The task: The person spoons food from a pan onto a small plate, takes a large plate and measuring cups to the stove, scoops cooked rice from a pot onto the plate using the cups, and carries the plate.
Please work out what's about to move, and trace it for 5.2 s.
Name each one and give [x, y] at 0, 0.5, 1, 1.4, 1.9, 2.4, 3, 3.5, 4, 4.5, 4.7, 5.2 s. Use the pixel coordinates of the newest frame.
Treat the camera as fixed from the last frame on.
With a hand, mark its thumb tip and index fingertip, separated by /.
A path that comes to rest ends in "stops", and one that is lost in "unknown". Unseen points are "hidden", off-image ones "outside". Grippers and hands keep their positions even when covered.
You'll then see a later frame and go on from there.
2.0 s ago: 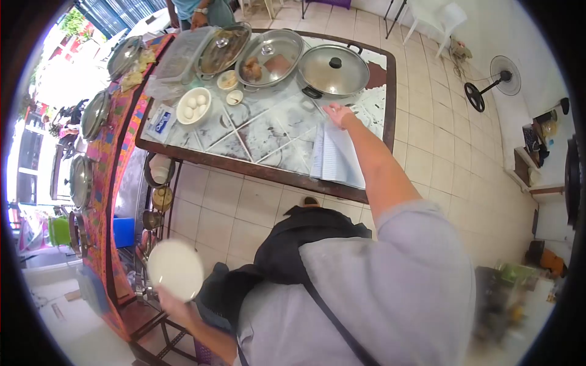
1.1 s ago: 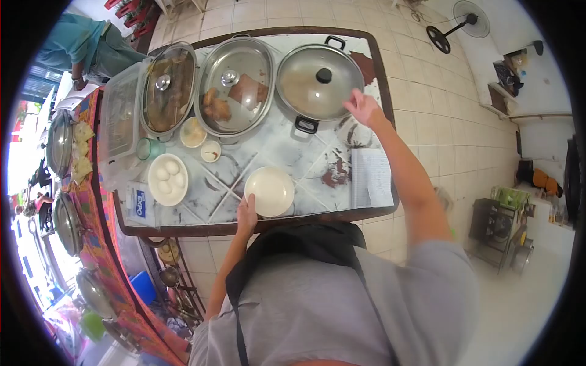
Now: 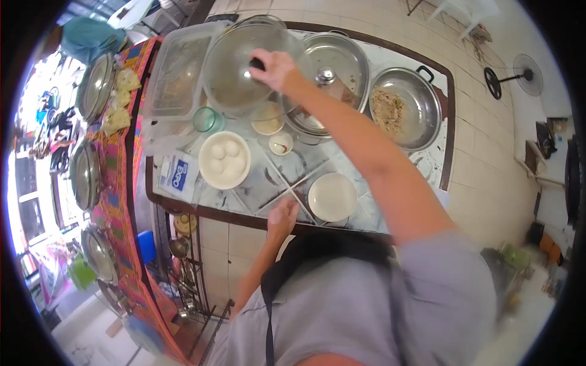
round glass lid with black knob: [254, 68] [297, 44] [383, 96] [381, 104] [302, 82] [250, 69] [249, 64] [244, 69] stops
oval glass lid with metal knob: [243, 60] [243, 60] [248, 59] [247, 60] [265, 27] stops
left hand: [298, 205]/[293, 201] [235, 113]/[234, 112] [251, 51]/[241, 46] [252, 51]/[240, 48] [236, 55]/[223, 47] [260, 208]/[256, 196] [311, 264]/[307, 255] [308, 290]/[301, 280] [265, 290]/[261, 282] [240, 269]/[235, 268] [231, 261]/[223, 261] [233, 256]/[223, 257]
right hand: [250, 69]/[255, 56] [296, 36]/[302, 26] [386, 86]/[393, 78] [387, 94]/[393, 87] [301, 73]/[307, 60] [247, 63]/[251, 52] [246, 91]/[244, 69] [301, 282]/[299, 273] [248, 260]/[249, 255] [180, 210]/[181, 207] [178, 184]/[177, 181] [185, 167]/[180, 161]

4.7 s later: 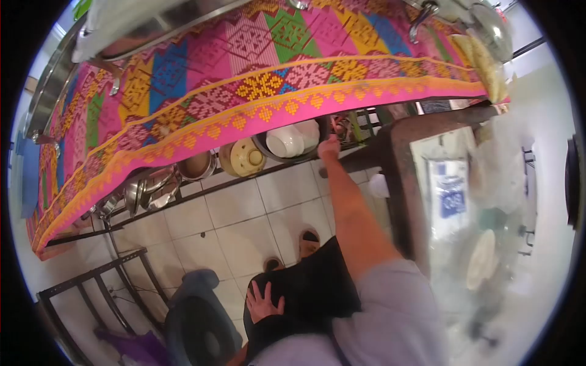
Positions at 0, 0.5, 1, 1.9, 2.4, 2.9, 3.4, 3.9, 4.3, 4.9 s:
small white plate: [448, 338] [448, 338] [448, 338] [448, 338] [448, 338] [448, 338] [447, 338] [474, 336] [491, 327] [493, 326]
metal serving spoon: hidden hidden hidden hidden [391, 298] [484, 357] [489, 330] [479, 323] [482, 327] [502, 332]
left hand: [284, 299]/[269, 284] [275, 284]/[260, 268] [271, 285]/[256, 269] [285, 297]/[272, 280] [287, 337]/[276, 323] [445, 350]/[443, 342] [440, 349]/[443, 337] [469, 346]/[473, 335] [487, 338]/[492, 322] [493, 332]/[498, 317]
right hand: [328, 138]/[328, 134] [332, 133]/[336, 121] [333, 134]/[337, 128] [328, 123]/[328, 128] [388, 319]/[379, 321] outside/[476, 364] [488, 337]/[485, 334] [479, 330]/[477, 326] [482, 332]/[479, 329] [500, 338]/[499, 335]

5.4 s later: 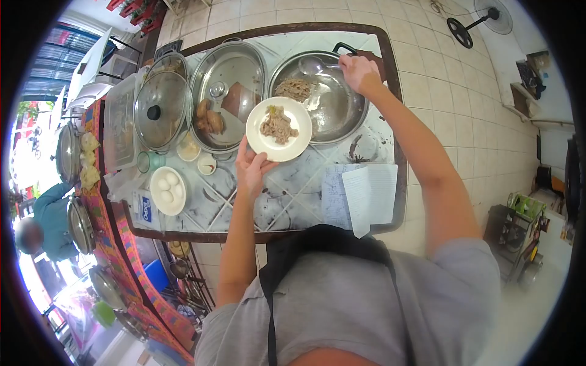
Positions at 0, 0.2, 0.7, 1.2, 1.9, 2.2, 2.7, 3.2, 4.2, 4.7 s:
small white plate: [278, 129] [266, 148] [254, 157] [254, 151] [278, 128] [262, 147] [254, 159] [253, 157] [258, 144] [269, 135]
metal serving spoon: [322, 65] [313, 74] [319, 108] [323, 108] [299, 82] [304, 80] [318, 117] [315, 126] [309, 99] [296, 98]
left hand: [266, 155]/[251, 133] [255, 174]/[240, 155] [246, 184]/[230, 168] [246, 177]/[230, 161] [265, 153]/[251, 134] [251, 174]/[237, 155] [245, 186]/[230, 169] [245, 184]/[229, 167] [249, 170]/[235, 153] [258, 162]/[246, 143]
right hand: [343, 66]/[342, 65] [331, 74]/[329, 74] [333, 105]/[331, 103] [336, 105]/[336, 106] [330, 83]/[323, 79] [325, 78]/[319, 77] [331, 113]/[328, 111] [330, 123]/[327, 120] [331, 96]/[328, 95] [332, 97]/[323, 92]

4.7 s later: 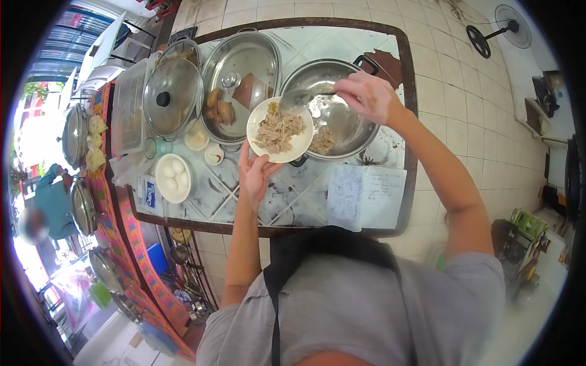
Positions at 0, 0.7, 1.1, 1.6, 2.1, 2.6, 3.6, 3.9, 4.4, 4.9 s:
small white plate: [279, 130] [258, 147] [256, 146] [281, 131] [281, 134] [259, 147] [252, 165] [262, 192] [273, 190] [273, 190]
metal serving spoon: [309, 95] [326, 132] [325, 115] [304, 118] [304, 118] [325, 94] [330, 120] [327, 120] [312, 98] [323, 104]
left hand: [266, 157]/[255, 137] [248, 175]/[235, 157] [247, 174]/[233, 156] [268, 158]/[256, 139] [267, 162]/[254, 141] [249, 175]/[235, 156] [243, 193]/[228, 175] [254, 217]/[241, 199] [266, 212]/[254, 197] [273, 194]/[264, 185]
right hand: [347, 98]/[339, 91] [343, 128]/[340, 126] [343, 114]/[343, 110] [341, 113]/[331, 110] [345, 123]/[336, 117] [343, 93]/[342, 91] [350, 127]/[347, 123] [347, 116]/[347, 112] [326, 103]/[328, 101] [342, 107]/[335, 106]

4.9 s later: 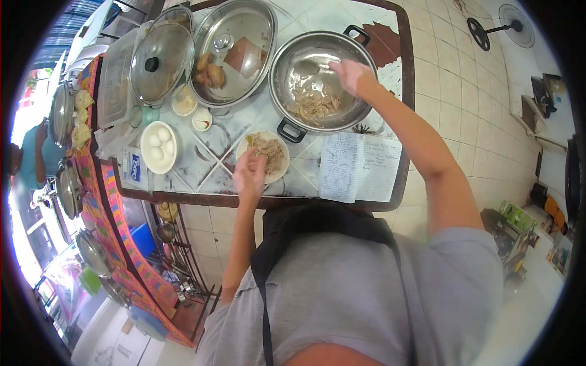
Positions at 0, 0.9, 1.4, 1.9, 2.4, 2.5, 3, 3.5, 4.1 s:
metal serving spoon: [320, 67] [310, 97] [321, 86] [266, 154] [267, 162] [266, 160] [310, 77] [303, 91] [332, 95]
left hand: [263, 158]/[254, 149] [288, 132]/[279, 128] [232, 171]/[226, 168] [235, 213]/[230, 210] [233, 207]/[229, 204] [231, 202]/[228, 198] [233, 189]/[228, 185] [238, 185]/[234, 180] [266, 160]/[261, 154]
right hand: [339, 70]/[332, 70] [323, 100]/[321, 98] [336, 89]/[334, 87] [282, 161]/[281, 158] [292, 174]/[282, 168] [293, 171]/[284, 166] [329, 90]/[323, 83] [331, 94]/[320, 91] [355, 96]/[348, 95]

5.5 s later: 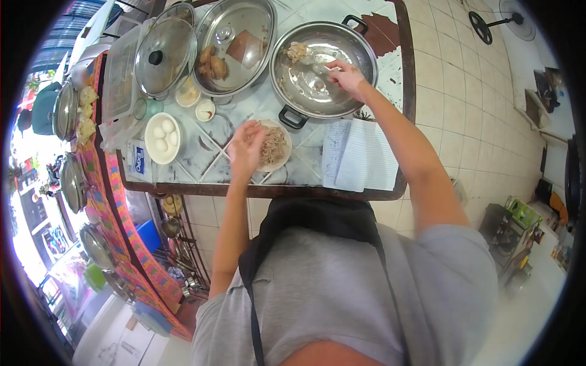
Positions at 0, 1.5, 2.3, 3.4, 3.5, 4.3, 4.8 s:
metal serving spoon: [315, 62] [320, 55] [319, 79] [328, 74] [322, 50] [322, 83] [332, 96]
left hand: [263, 133]/[256, 123] [234, 171]/[229, 166] [255, 158]/[249, 151] [260, 156]/[255, 148] [261, 156]/[256, 148] [265, 151]/[261, 144] [285, 127]/[272, 113]
right hand: [330, 74]/[325, 70] [333, 68]/[328, 62] [340, 81]/[326, 80] [350, 78]/[343, 72] [342, 65]/[333, 59] [346, 72]/[336, 72] [352, 95]/[346, 94]

